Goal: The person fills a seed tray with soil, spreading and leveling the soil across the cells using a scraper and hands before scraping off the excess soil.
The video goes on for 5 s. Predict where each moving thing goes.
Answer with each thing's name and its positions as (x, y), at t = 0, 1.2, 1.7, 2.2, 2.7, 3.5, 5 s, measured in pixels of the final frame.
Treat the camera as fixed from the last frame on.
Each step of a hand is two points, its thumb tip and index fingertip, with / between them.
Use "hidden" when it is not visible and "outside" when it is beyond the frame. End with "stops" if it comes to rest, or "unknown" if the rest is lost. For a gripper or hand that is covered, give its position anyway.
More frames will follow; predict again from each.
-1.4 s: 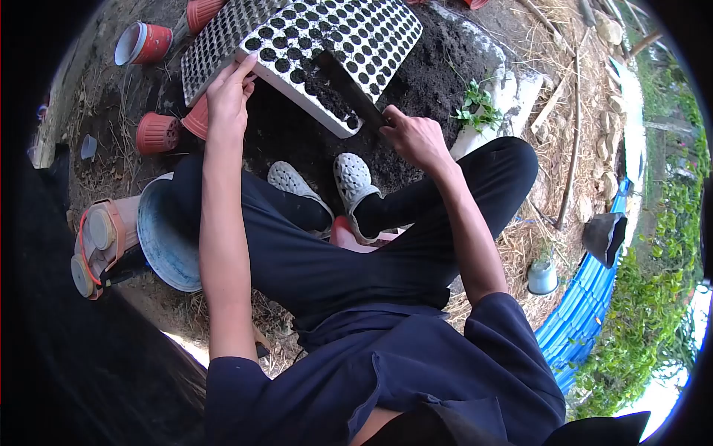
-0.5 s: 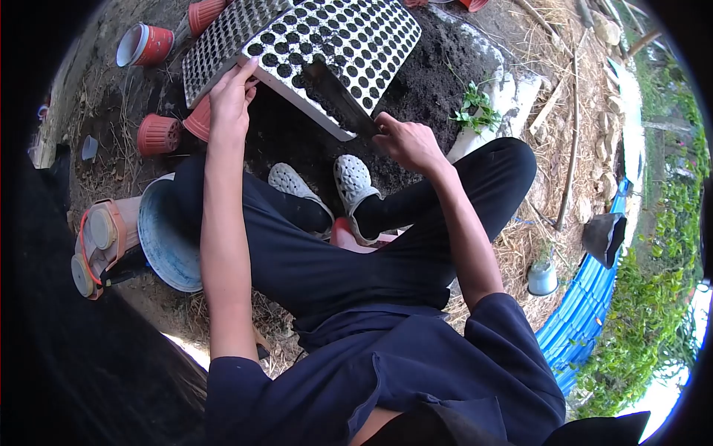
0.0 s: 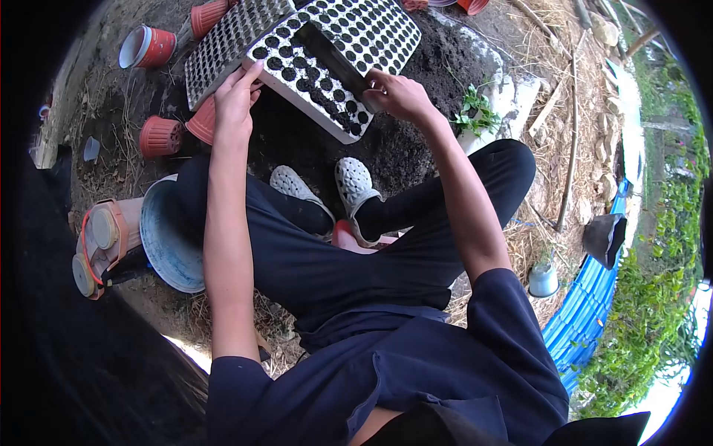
flat wooden scraper stick: (336, 65) (365, 113) (389, 82) (361, 102) (394, 86) (386, 106) (359, 101)
right hand: (368, 92)/(370, 79) (397, 116)/(392, 110) (396, 107)/(398, 99) (381, 132)/(380, 120) (392, 114)/(394, 107) (374, 120)/(371, 120) (377, 149)/(386, 142)

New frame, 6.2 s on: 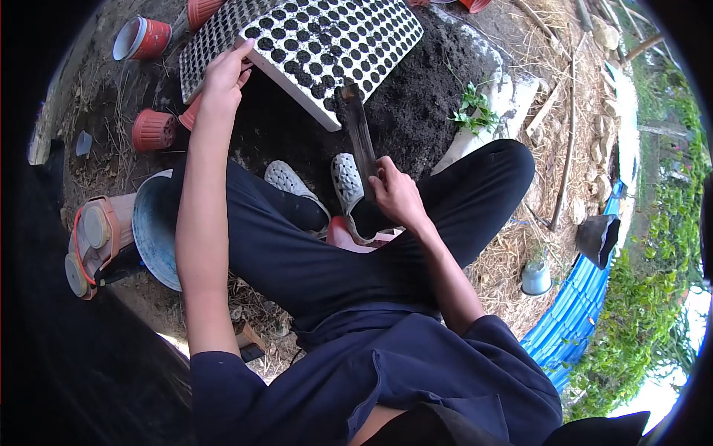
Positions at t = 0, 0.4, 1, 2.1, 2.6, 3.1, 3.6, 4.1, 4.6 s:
flat wooden scraper stick: (360, 137) (359, 133) (377, 117) (392, 118) (381, 118) (369, 126) (363, 128) (343, 143) (372, 121)
right hand: (373, 178)/(379, 166) (375, 175)/(382, 166) (378, 165)/(386, 157) (391, 123)/(395, 121) (379, 121)/(379, 122) (374, 172)/(382, 161) (368, 177)/(373, 148) (345, 192)/(357, 161) (369, 151)/(376, 138)

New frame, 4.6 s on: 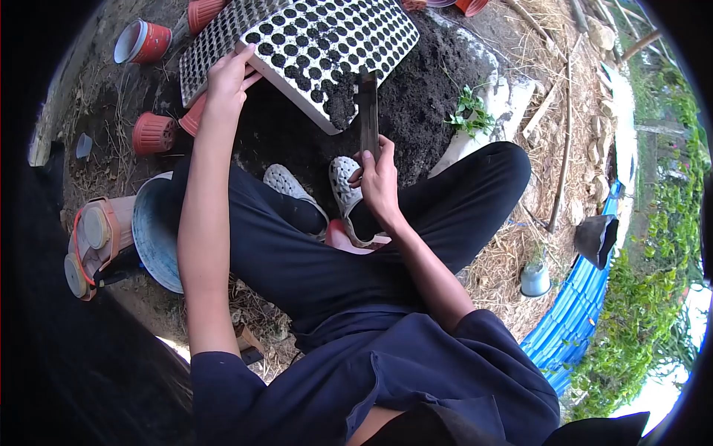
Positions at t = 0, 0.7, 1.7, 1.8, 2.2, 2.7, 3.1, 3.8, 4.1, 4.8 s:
flat wooden scraper stick: (369, 124) (378, 133) (366, 147) (372, 143) (370, 145) (372, 142) (390, 114) (361, 113) (341, 109) (381, 97)
right hand: (367, 153)/(373, 140) (377, 147)/(376, 142) (366, 170)/(367, 162) (369, 166)/(372, 159) (370, 169)/(374, 162) (371, 166)/(373, 158) (387, 132)/(388, 128) (369, 147)/(374, 139) (362, 152)/(364, 134) (375, 128)/(381, 118)

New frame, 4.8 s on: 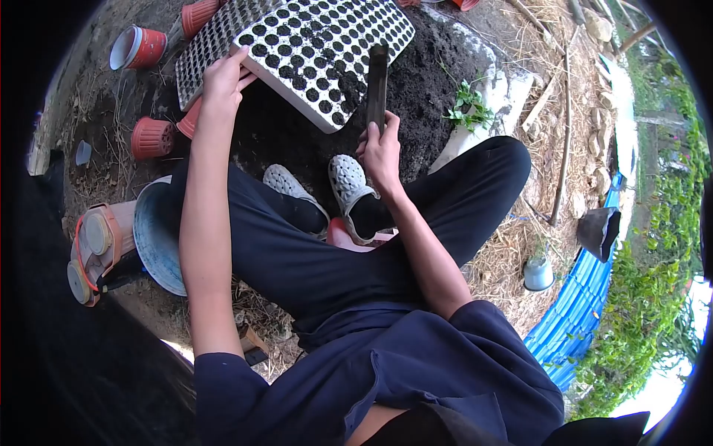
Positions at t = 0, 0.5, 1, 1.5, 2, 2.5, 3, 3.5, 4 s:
flat wooden scraper stick: (377, 94) (335, 104) (306, 84) (325, 88) (298, 85) (364, 92) (369, 78) (416, 112) (382, 117)
right hand: (371, 125)/(378, 115) (337, 137)/(342, 130) (303, 119)/(316, 107) (336, 132)/(341, 117) (323, 132)/(324, 119) (361, 129)/(368, 125) (368, 112)/(377, 107) (412, 118)/(416, 120) (381, 115)/(383, 116)

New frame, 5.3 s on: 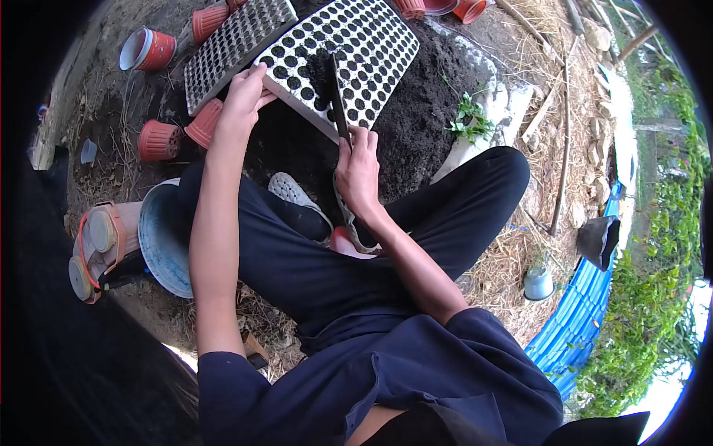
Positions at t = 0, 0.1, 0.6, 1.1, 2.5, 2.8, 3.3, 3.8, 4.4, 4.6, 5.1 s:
flat wooden scraper stick: (340, 101) (337, 100) (348, 97) (344, 109) (379, 121) (313, 78) (351, 84) (307, 76) (394, 83) (365, 76) (377, 65)
right hand: (345, 140)/(353, 130) (345, 137)/(353, 127) (348, 132)/(354, 124) (351, 139)/(353, 137) (378, 140)/(378, 148) (331, 123)/(335, 117) (365, 129)/(363, 108) (327, 123)/(324, 100) (387, 114)/(394, 103) (374, 114)/(377, 101) (383, 102)/(386, 92)

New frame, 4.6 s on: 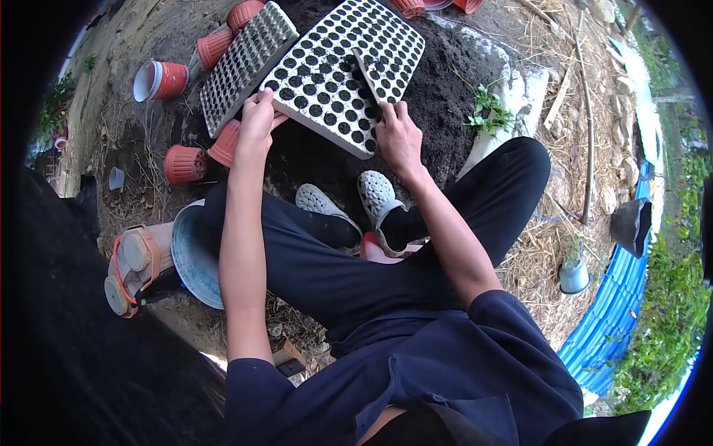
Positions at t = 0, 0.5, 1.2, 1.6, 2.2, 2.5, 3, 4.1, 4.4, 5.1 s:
flat wooden scraper stick: (370, 84) (380, 70) (369, 75) (419, 79) (425, 99) (416, 105) (418, 103) (484, 85) (333, 62) (289, 79)
right hand: (385, 120)/(386, 106) (392, 107)/(394, 96) (385, 109)/(389, 95) (416, 107)/(423, 97) (420, 116)/(429, 110) (412, 119)/(423, 113) (414, 107)/(412, 105) (457, 86)/(473, 94) (334, 106)/(345, 101) (315, 105)/(325, 102)

